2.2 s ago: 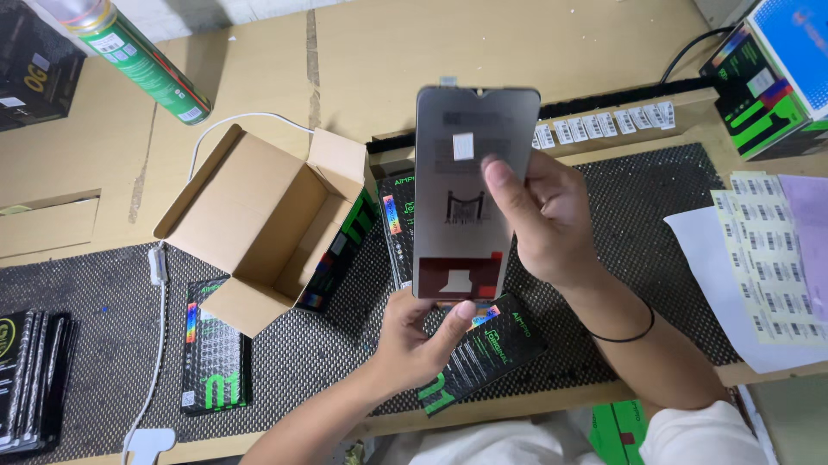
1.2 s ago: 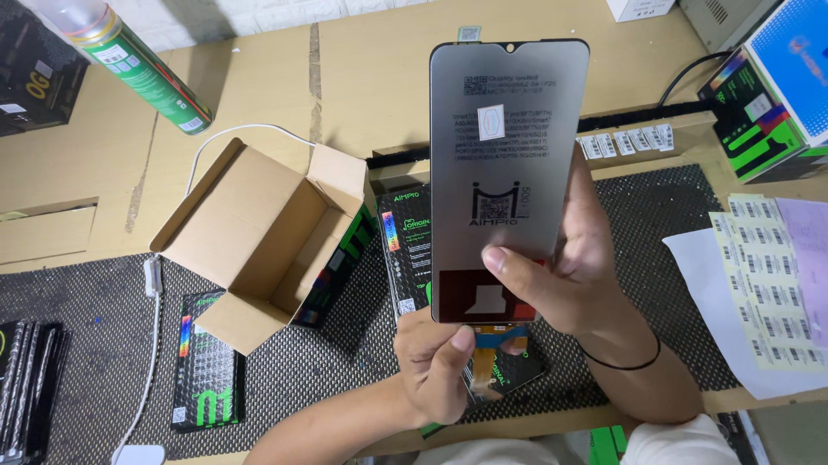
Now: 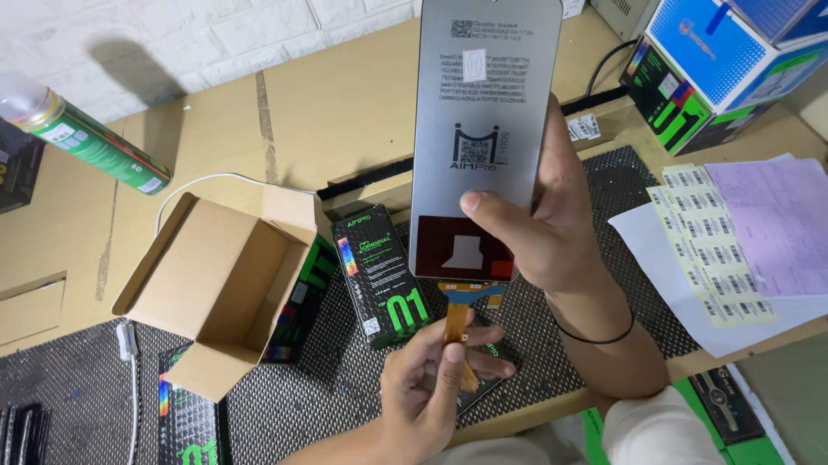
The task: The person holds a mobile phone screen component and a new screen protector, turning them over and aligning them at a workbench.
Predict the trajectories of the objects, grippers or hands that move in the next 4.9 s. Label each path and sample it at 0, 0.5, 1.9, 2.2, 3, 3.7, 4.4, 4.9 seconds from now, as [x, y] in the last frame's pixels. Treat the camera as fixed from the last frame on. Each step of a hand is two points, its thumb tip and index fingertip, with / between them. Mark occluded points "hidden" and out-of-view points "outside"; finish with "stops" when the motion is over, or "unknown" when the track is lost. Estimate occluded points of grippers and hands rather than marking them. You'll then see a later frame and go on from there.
phone screen with grey back and orange flex cable: [480, 139] [482, 131] [422, 150] [465, 184] [459, 212] [410, 179] [396, 177] [437, 185]
left hand: [453, 352]/[473, 314] [501, 416]/[504, 408] [481, 455]/[480, 418] outside/[504, 450] outside/[503, 457] outside outside/[442, 442] outside/[479, 423]
right hand: [472, 188]/[493, 94] [481, 170]/[490, 83] [430, 178]/[431, 112] [460, 241]/[475, 127] [461, 264]/[475, 152] [419, 213]/[427, 132] [407, 201]/[409, 133] [437, 230]/[441, 133]

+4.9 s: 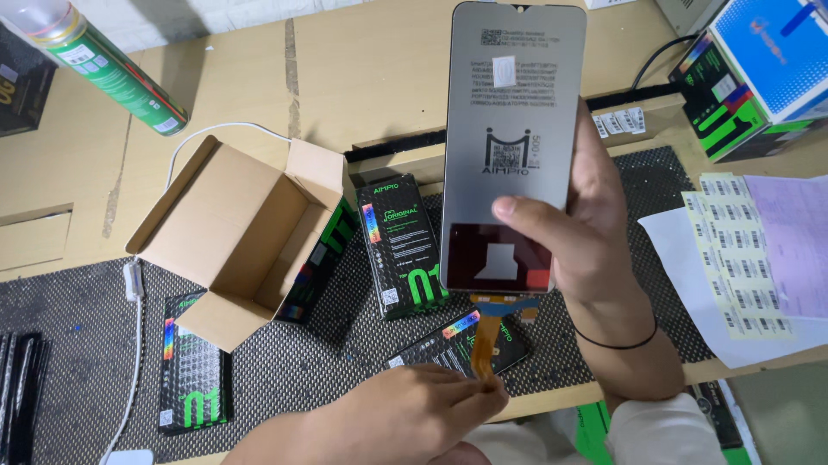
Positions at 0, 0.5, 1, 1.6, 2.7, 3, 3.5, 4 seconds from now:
phone screen with grey back and orange flex cable: [510, 150] [485, 210] [481, 232] [427, 247] [436, 265] [444, 274] [453, 268] [396, 261]
left hand: outside/[509, 401] [476, 414]/[500, 406] [512, 382]/[509, 371] [463, 385]/[486, 372] [471, 405]/[488, 397] [451, 396]/[493, 399] [454, 392]/[494, 391] [454, 356]/[437, 325]
right hand: [506, 197]/[523, 94] [496, 261]/[513, 145] [536, 279]/[515, 168] [472, 274]/[439, 180] [483, 307]/[440, 218] [503, 339]/[466, 250] [504, 330]/[524, 247] [423, 253]/[375, 229]

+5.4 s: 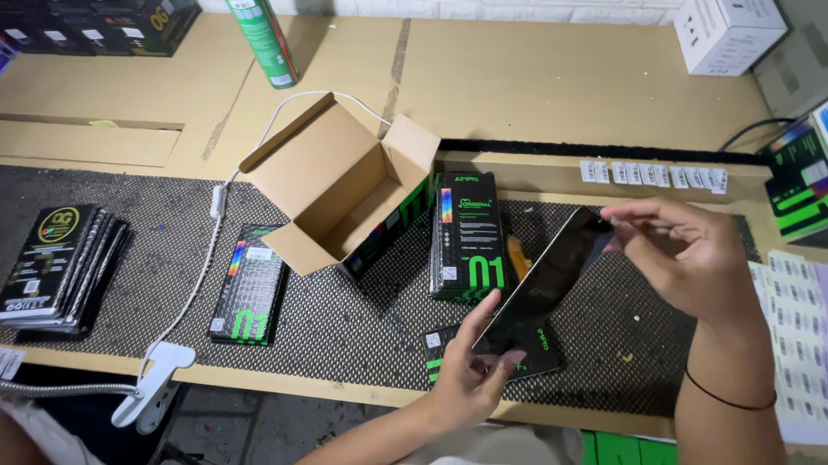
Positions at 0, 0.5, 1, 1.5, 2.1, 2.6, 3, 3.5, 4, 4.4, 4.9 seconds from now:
phone screen with grey back and orange flex cable: [543, 284] [511, 278] [481, 267] [477, 282] [481, 289] [502, 304] [524, 318] [487, 278] [483, 259] [481, 281] [478, 281]
clear protective film with green logo: hidden [518, 284] [570, 353] [568, 365] [482, 323] [500, 311] [536, 317] [547, 333] [575, 341] [577, 350] [577, 353]
left hand: [518, 354]/[499, 292] [514, 340]/[496, 325] [505, 338]/[449, 284] [502, 356]/[442, 303] [503, 363]/[449, 309] [510, 369]/[462, 315] [518, 374]/[486, 320] [501, 350]/[450, 296] [502, 340]/[448, 283] [497, 353]/[447, 300] [495, 354]/[440, 299]
right hand: [621, 233]/[608, 215] [542, 324]/[547, 315] [663, 358]/[657, 355] [660, 347]/[655, 342] [663, 339]/[651, 343] [642, 333]/[622, 278] [601, 265]/[599, 247] [629, 319]/[628, 322] [659, 312]/[665, 309] [661, 330]/[663, 327] [653, 328]/[658, 323]

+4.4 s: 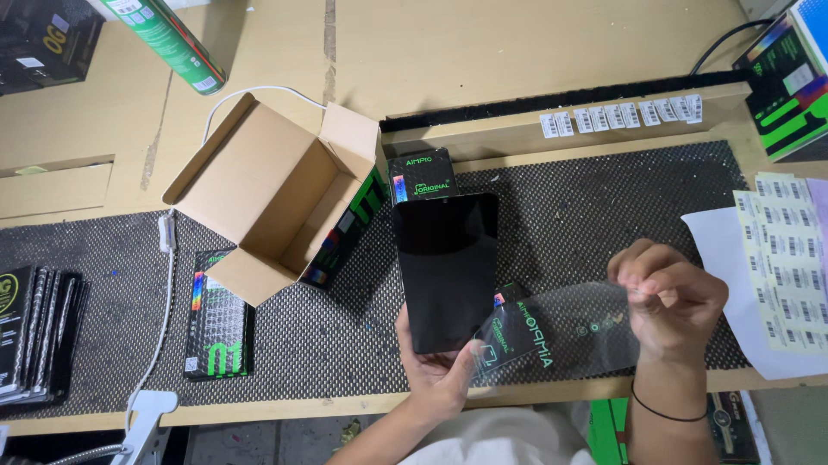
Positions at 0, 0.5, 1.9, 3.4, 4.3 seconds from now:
phone screen with grey back and orange flex cable: [446, 271] [445, 271] [441, 269] [444, 253] [497, 266]
clear protective film with green logo: [554, 333] [555, 335] [556, 337] [432, 365] [503, 270]
left hand: [474, 346]/[415, 299] [473, 347]/[408, 297] [472, 346]/[404, 294] [429, 322]/[426, 281] [457, 330]/[461, 296]
right hand: [637, 301]/[641, 296] [629, 298]/[635, 292] [628, 302]/[632, 298] outside [532, 337]/[526, 328]

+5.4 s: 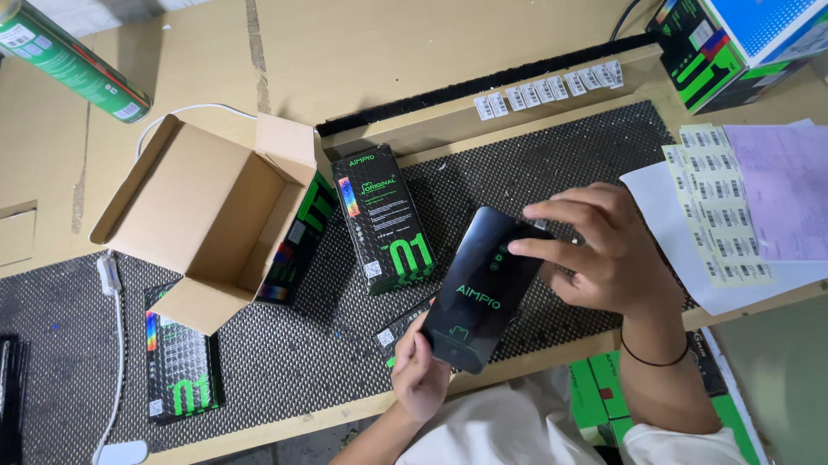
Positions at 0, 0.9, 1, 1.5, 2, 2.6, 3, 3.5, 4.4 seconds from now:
phone screen with grey back and orange flex cable: [483, 289] [436, 282] [434, 279] [413, 261] [416, 245] [425, 247] [442, 258] [476, 214] [477, 136]
black and green AIMPro screen box: [411, 333] [411, 333] [411, 333] [411, 333] [411, 333] [411, 333] [411, 333] [415, 334] [377, 287]
small white barcode sticker: [484, 107] [484, 107] [484, 107] [489, 103] [450, 255] [425, 255] [444, 261] [477, 208] [485, 141]
left hand: [417, 335]/[443, 305] [451, 332]/[437, 286] [448, 327]/[435, 286] [429, 304]/[412, 267] [431, 290]/[416, 256] [441, 290]/[422, 258] [453, 302]/[439, 268] [482, 351]/[452, 297] [445, 280]/[354, 255]
right hand: [549, 241]/[514, 240] [487, 152]/[485, 126] [479, 139]/[483, 109] [474, 115]/[486, 116] [452, 278]/[451, 249] [443, 253]/[444, 227] [433, 281]/[428, 249] [484, 213]/[505, 114] [484, 158]/[582, 41]

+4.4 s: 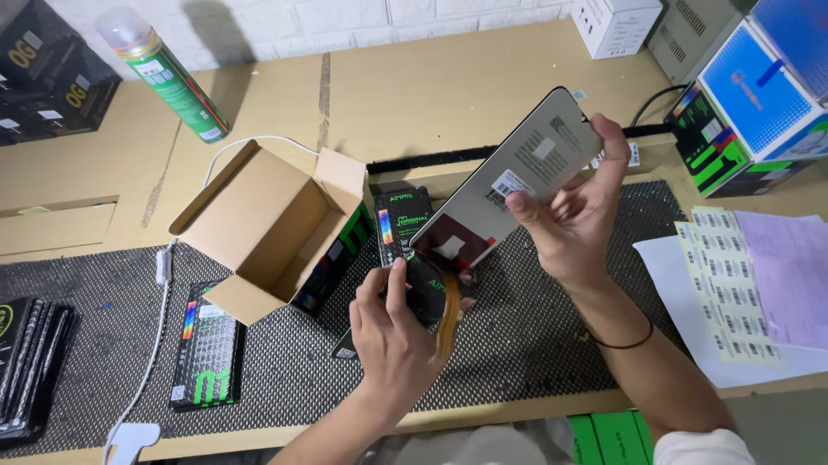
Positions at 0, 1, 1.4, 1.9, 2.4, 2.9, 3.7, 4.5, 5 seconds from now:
phone screen with grey back and orange flex cable: [507, 183] [486, 180] hidden hidden hidden hidden hidden hidden hidden
black and green AIMPro screen box: [408, 297] [366, 270] [340, 248] [318, 217] hidden hidden hidden hidden hidden
black and green AIMPro screen box: [405, 222] [405, 222] [405, 222] [405, 222] [397, 250] [429, 228] [449, 271] [401, 234] [398, 229]
small white barcode sticker: [514, 187] [485, 191] hidden hidden hidden hidden hidden hidden hidden
phone screen with grey back and orange flex cable: hidden hidden hidden hidden hidden hidden hidden [497, 184] [457, 252]
left hand: [466, 300]/[395, 265] [433, 270]/[383, 244] [406, 267]/[329, 234] [337, 249]/[333, 224] [327, 254]/[328, 251] [381, 253]/[330, 197] [472, 298]/[442, 241] [419, 249]/[374, 218] [430, 287]/[441, 286]
right hand: [512, 201]/[595, 123] [485, 204]/[560, 117] [402, 280]/[391, 236] [420, 220]/[432, 153] [400, 237]/[415, 220] [447, 225]/[442, 203] [502, 252]/[486, 262] [533, 128]/[526, 133] [476, 241]/[469, 231]

